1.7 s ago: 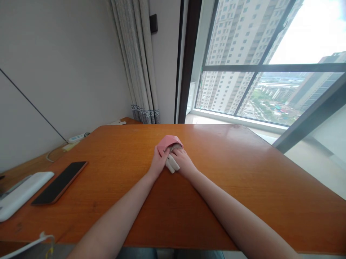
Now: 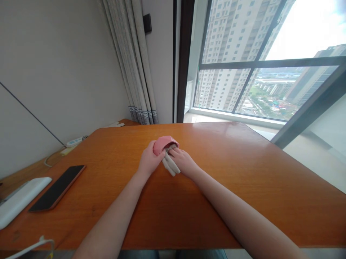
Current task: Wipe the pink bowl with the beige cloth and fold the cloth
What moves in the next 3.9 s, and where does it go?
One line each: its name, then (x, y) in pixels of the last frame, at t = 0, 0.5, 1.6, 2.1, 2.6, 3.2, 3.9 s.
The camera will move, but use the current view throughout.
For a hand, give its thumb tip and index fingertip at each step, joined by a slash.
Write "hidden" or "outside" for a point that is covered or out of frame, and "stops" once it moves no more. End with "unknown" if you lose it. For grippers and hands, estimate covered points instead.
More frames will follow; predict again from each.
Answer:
pink faceted bowl: (165, 145) (162, 147) (161, 147) (157, 159) (163, 148) (161, 144) (163, 148)
beige cloth: (170, 163) (168, 165) (169, 164) (166, 156) (172, 153) stops
left hand: (165, 151)/(162, 146) (163, 150)/(158, 141) (159, 147)/(157, 149) (159, 148)/(163, 151) (165, 148)/(167, 144) (161, 146)/(166, 142) (164, 149)/(162, 144)
right hand: (168, 160)/(166, 158) (167, 162)/(166, 161) (169, 160)/(166, 159) (171, 162)/(165, 149) (170, 159)/(172, 150) (170, 156)/(171, 149) (172, 153)/(170, 148)

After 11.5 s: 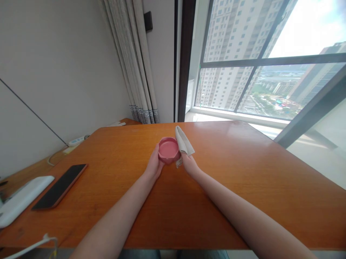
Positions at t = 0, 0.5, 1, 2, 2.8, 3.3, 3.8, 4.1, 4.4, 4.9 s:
pink faceted bowl: (169, 150) (169, 153) (173, 155) (173, 153) (170, 154) (165, 148) (190, 144) (230, 141) (231, 143) (232, 144)
beige cloth: hidden (184, 148) (184, 158) (184, 160) (178, 162) (175, 166) (177, 165) (174, 162) stops
left hand: (160, 144)/(165, 142) (162, 146)/(165, 144) (166, 150)/(168, 147) (168, 150)/(167, 148) (161, 146)/(164, 145) (156, 145)/(158, 143) (175, 153)/(178, 152) (182, 175)/(183, 169) (177, 172)/(180, 171) (175, 160)/(176, 160)

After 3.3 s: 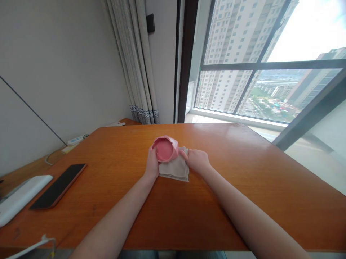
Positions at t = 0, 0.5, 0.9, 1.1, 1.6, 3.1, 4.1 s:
pink faceted bowl: (165, 149) (190, 145) (228, 143) (230, 145) stops
beige cloth: (175, 166) (177, 165) (174, 163) (175, 164) (175, 162) (170, 153) (171, 155)
left hand: (156, 146)/(158, 143) (175, 154)/(178, 153) (181, 176)/(182, 170) (176, 173)/(180, 172) (175, 161)/(175, 161) (163, 163)/(166, 163) (168, 158)/(169, 159)
right hand: (183, 147)/(189, 152) (199, 139)/(195, 137) (241, 140)/(236, 138) (242, 142)/(237, 141) (244, 145)/(242, 141) (191, 157)/(188, 159) (177, 163)/(179, 156)

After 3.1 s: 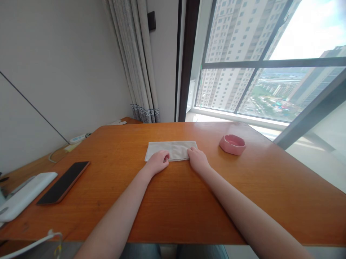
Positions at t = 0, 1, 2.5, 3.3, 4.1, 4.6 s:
beige cloth: (172, 151) (172, 153) (166, 153) (172, 154) (179, 157) (231, 169)
left hand: (165, 161)/(168, 161) (170, 156)/(171, 157) (147, 148)/(145, 141) (181, 162)/(184, 161) (176, 160)/(175, 151) (171, 158)/(169, 150)
right hand: (193, 155)/(189, 157) (179, 161)/(180, 154) (182, 159)/(184, 150) (186, 149)/(186, 142) (179, 160)/(179, 157) (239, 168)/(231, 167)

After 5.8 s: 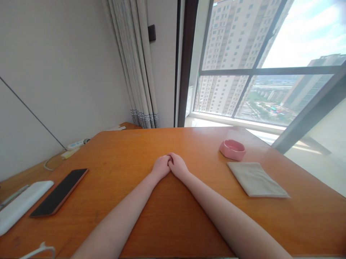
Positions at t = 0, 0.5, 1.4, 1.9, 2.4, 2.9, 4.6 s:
pink faceted bowl: (232, 150) (232, 150) (232, 150) (232, 148) (177, 149) (123, 150) (108, 156)
beige cloth: (257, 179) (257, 179) (257, 179) (257, 179) (257, 179) (257, 179) (93, 190)
left hand: (170, 164)/(173, 163) (171, 164)/(175, 161) (173, 164)/(174, 163) (173, 164)/(174, 164) (170, 161)/(172, 152) (129, 157)/(125, 159) (91, 193)/(101, 183)
right hand: (171, 161)/(167, 157) (171, 163)/(166, 157) (177, 156)/(172, 151) (222, 149)/(224, 148) (176, 158)/(175, 157) (170, 162)/(167, 151) (182, 164)/(180, 160)

